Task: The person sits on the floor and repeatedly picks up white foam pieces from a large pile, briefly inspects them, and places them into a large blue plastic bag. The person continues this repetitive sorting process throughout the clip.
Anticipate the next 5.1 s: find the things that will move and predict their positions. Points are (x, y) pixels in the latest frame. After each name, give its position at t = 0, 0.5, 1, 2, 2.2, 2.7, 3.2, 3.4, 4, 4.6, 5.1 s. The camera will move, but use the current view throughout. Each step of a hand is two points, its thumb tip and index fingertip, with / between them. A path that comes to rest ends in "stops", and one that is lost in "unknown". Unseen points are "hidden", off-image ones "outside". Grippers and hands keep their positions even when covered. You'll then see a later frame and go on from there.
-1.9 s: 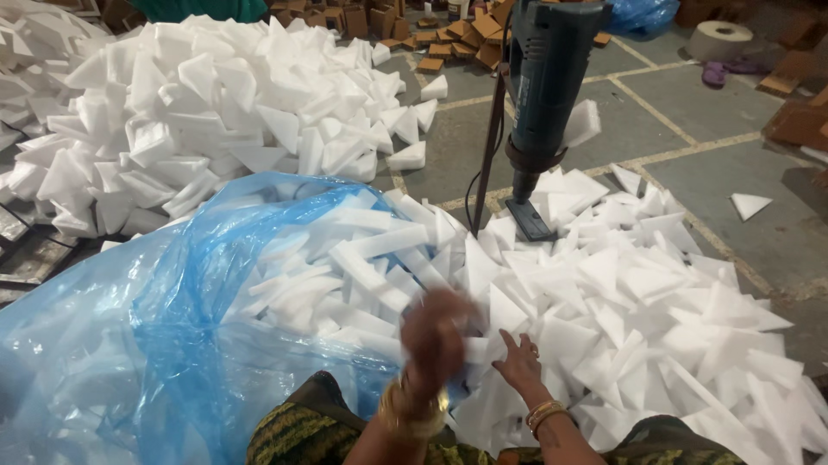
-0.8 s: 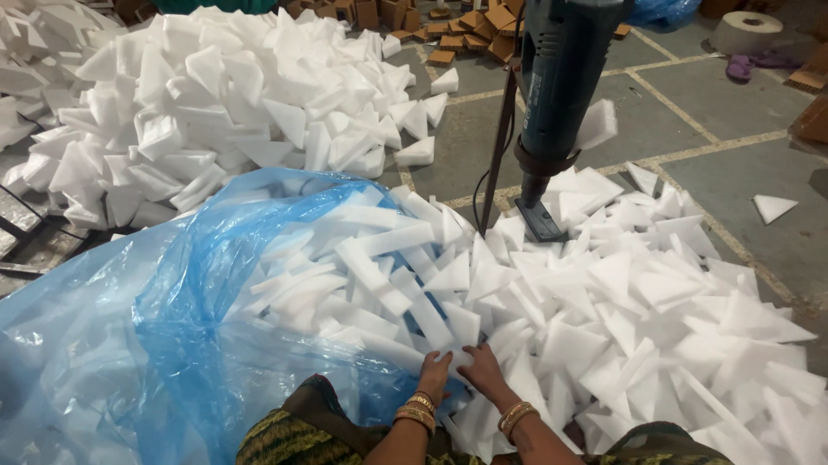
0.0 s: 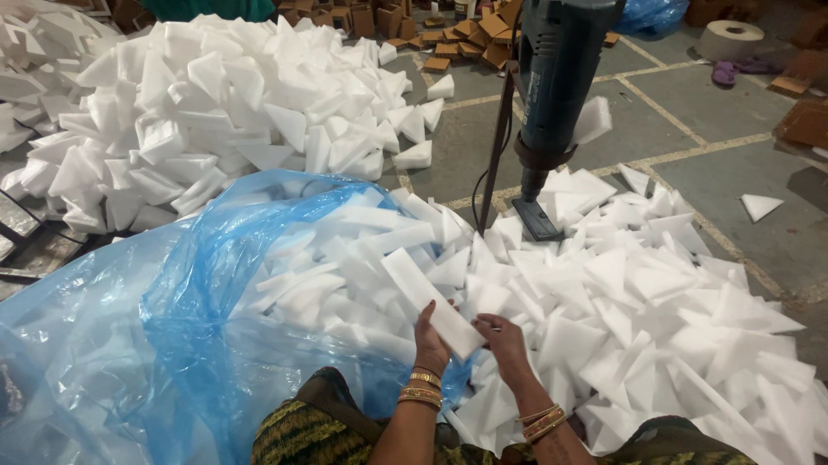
white foam strip: (433, 304) (462, 300) (471, 311) (474, 330) (476, 331) (471, 327) (470, 326) (471, 325) (503, 290) (497, 295) (485, 313)
white foam triangle: (489, 298) (489, 308) (498, 303) (506, 304) (505, 305) (507, 297) (501, 302) (500, 302) (524, 267) (522, 262) (511, 281)
left hand: (432, 302)/(439, 296) (469, 305)/(468, 301) (462, 300)/(473, 296) (476, 322)/(483, 285) (478, 322)/(483, 286) (467, 315)/(472, 283) (468, 310)/(476, 283) (470, 311)/(476, 283) (496, 263)/(505, 241) (497, 276)/(498, 244) (486, 301)/(486, 265)
right hand: (476, 324)/(476, 317) (508, 298)/(514, 286) (505, 303)/(512, 281) (517, 305)/(517, 281) (516, 306)/(514, 283) (528, 309)/(523, 299) (516, 313)/(512, 288) (513, 313)/(510, 287) (540, 273)/(534, 248) (538, 266)/(532, 243) (520, 281)/(515, 260)

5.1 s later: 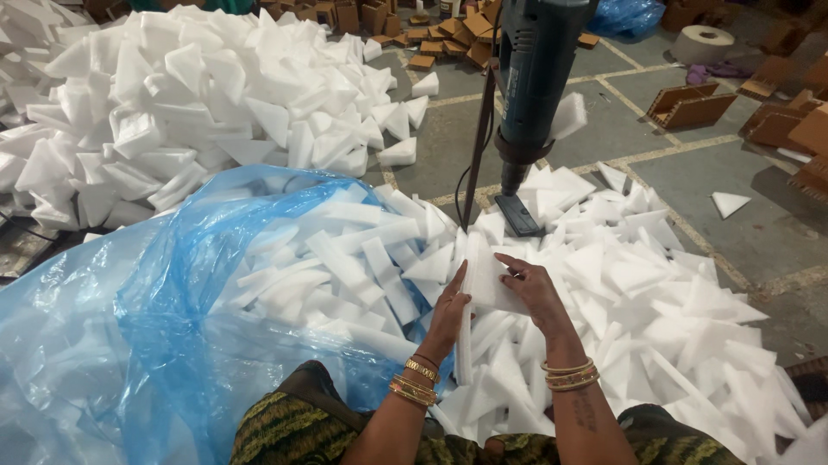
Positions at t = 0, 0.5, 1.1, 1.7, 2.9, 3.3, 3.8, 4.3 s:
white foam strip: (466, 310) (463, 309) (437, 289) (407, 288) (430, 319) (446, 320) (451, 332) (448, 321)
white foam triangle: (492, 278) (488, 277) (460, 296) (442, 299) (453, 339) (468, 345) stops
white foam triangle: hidden hidden hidden hidden (529, 297) (497, 267) (474, 276) (477, 286)
left hand: (467, 298)/(467, 262) (464, 298)/(464, 261) (406, 267)/(418, 268) (388, 265)/(395, 243) (432, 284)/(432, 272) (446, 286)/(448, 273) (459, 289)/(451, 268) (450, 284)/(451, 267)
right hand: (501, 278)/(496, 257) (495, 279)/(492, 256) (483, 299)/(478, 295) (488, 316)/(488, 308) (543, 305)/(542, 291) (511, 285)/(517, 265) (471, 299)/(473, 298) (500, 303)/(493, 282)

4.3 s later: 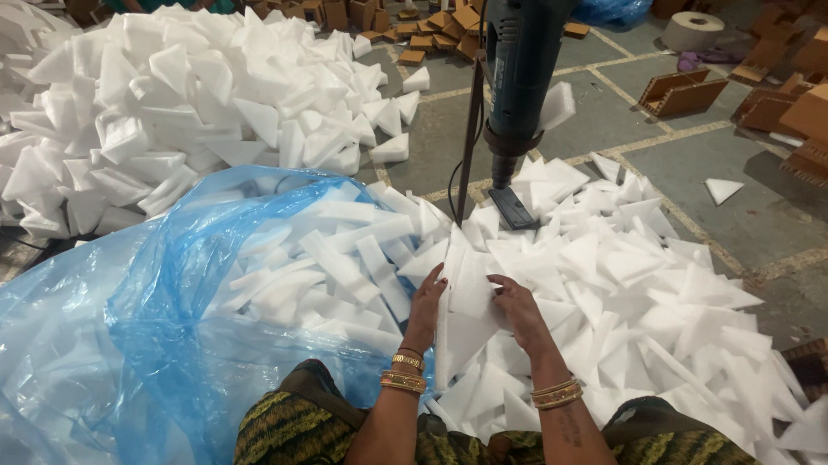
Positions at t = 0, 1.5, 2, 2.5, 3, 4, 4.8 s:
white foam strip: (442, 320) (480, 259) (458, 309) (453, 320) (451, 325) (487, 318) (488, 336)
white foam triangle: (463, 345) (507, 280) (480, 331) (471, 346) (473, 355) hidden hidden
white foam triangle: (471, 284) (501, 226) (481, 276) (480, 286) (483, 300) hidden hidden
left hand: (444, 283)/(444, 266) (472, 222)/(480, 204) (454, 273)/(458, 254) (464, 281)/(460, 258) (457, 291)/(460, 278) (476, 305)/(463, 268) (484, 319)/(479, 277)
right hand: (495, 300)/(487, 279) (519, 231)/(513, 210) (493, 279)/(488, 255) (488, 291)/(484, 258) (505, 275)/(495, 259) (533, 282)/(535, 265) (503, 282)/(493, 274)

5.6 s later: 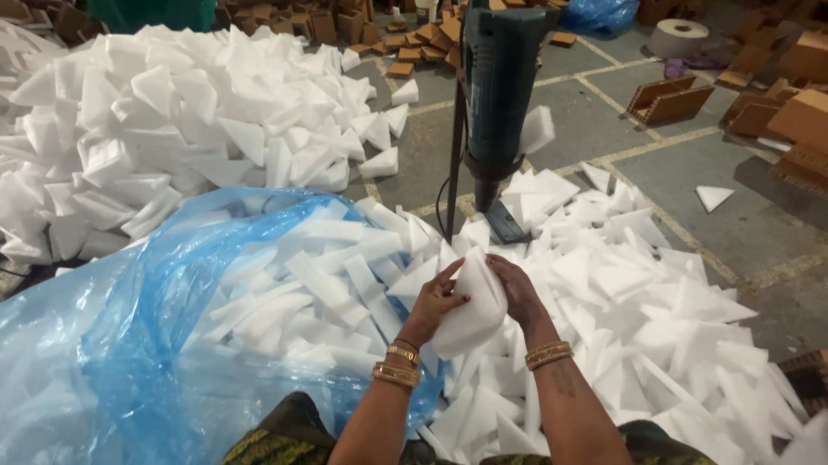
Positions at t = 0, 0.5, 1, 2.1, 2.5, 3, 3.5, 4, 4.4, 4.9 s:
white foam strip: (476, 318) (462, 256) (467, 323) (447, 371) (450, 379) (446, 362) (442, 351) (426, 332) (425, 340) (453, 347)
left hand: (469, 299)/(464, 260) (453, 238)/(451, 206) (467, 306)/(462, 268) (446, 364)/(446, 320) (454, 382)/(459, 332) (443, 364)/(444, 315) (437, 353)/(436, 305) (388, 308)/(392, 293) (405, 326)/(392, 288) (446, 345)/(438, 295)
right hand: (492, 263)/(480, 258) (474, 216)/(464, 213) (482, 272)/(468, 256) (461, 298)/(434, 289) (475, 293)/(444, 287) (475, 302)/(444, 287) (464, 308)/(446, 285) (442, 350)/(434, 303) (462, 297)/(449, 280) (473, 302)/(463, 288)

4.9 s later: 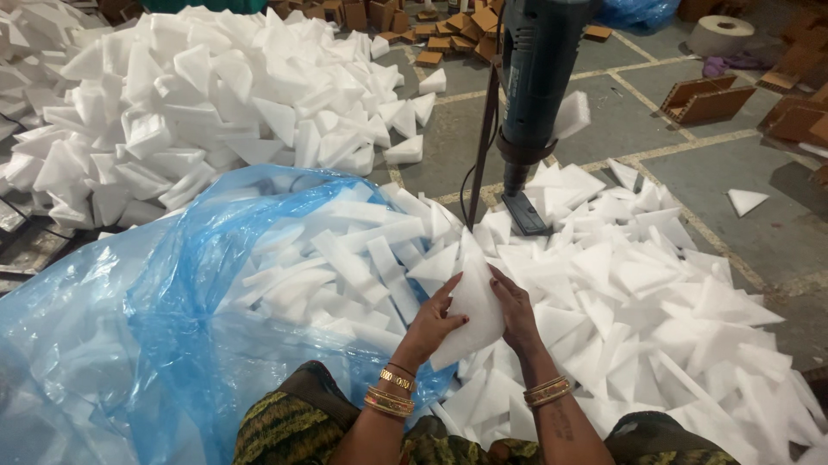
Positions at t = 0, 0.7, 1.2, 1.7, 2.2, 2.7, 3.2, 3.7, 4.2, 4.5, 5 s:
white foam strip: (474, 323) (489, 323) (497, 279) (490, 228) (496, 300) (488, 315) (487, 326) (482, 324) (490, 327) (489, 336) (362, 184)
left hand: (467, 320)/(462, 272) (484, 322)/(479, 275) (489, 275)/(485, 236) (483, 220)/(482, 186) (492, 299)/(490, 257) (487, 314)/(483, 265) (488, 324)/(487, 275) (480, 324)/(482, 277) (487, 326)/(488, 281) (486, 339)/(487, 294) (359, 219)/(340, 183)
right hand: (495, 282)/(486, 268) (508, 281)/(498, 271) (542, 234)/(504, 232) (542, 181)/(495, 187) (542, 266)/(506, 249) (524, 285)/(498, 260) (523, 286)/(496, 263) (551, 276)/(507, 262) (522, 279)/(500, 266) (513, 287)/(492, 278) (501, 311)/(501, 316)

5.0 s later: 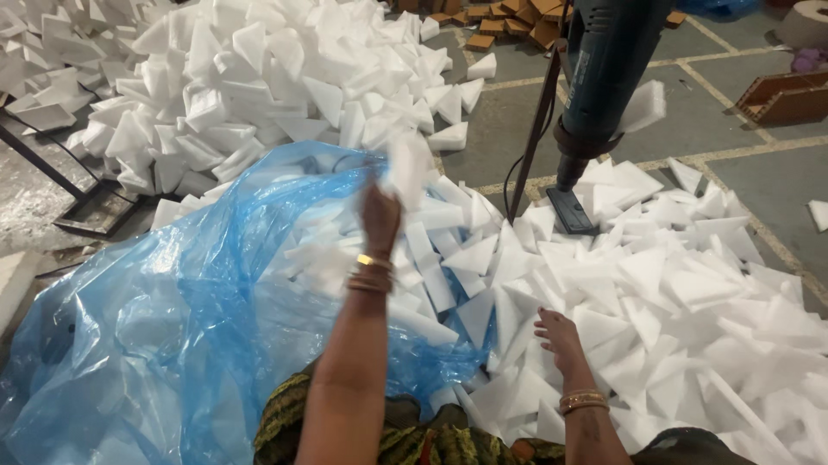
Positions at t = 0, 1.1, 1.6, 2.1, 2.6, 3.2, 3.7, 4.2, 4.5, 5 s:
white foam strip: (417, 322) (425, 335) (452, 277) (471, 284) (478, 311) (494, 315) (505, 313) (549, 250) (531, 275) (510, 312)
white foam triangle: hidden hidden (528, 359) (510, 272) (515, 286) (524, 286) (536, 288) (570, 225) (560, 245) (539, 278)
left hand: (402, 202)/(386, 165) (412, 328)/(410, 322) (450, 282)/(439, 273) (476, 274)/(469, 249) (491, 280)/(495, 273) (500, 284)/(507, 250) (511, 284)/(517, 250) (540, 197)/(557, 199) (525, 229)/(537, 214) (511, 270)/(519, 248)
right hand: (540, 309)/(539, 314) (507, 394)/(511, 356) (512, 361)/(520, 357) (525, 307)/(531, 275) (526, 298)/(530, 275) (534, 296)/(536, 269) (542, 294)/(543, 266) (578, 220)/(571, 203) (572, 248)/(569, 224) (546, 281)/(545, 255)

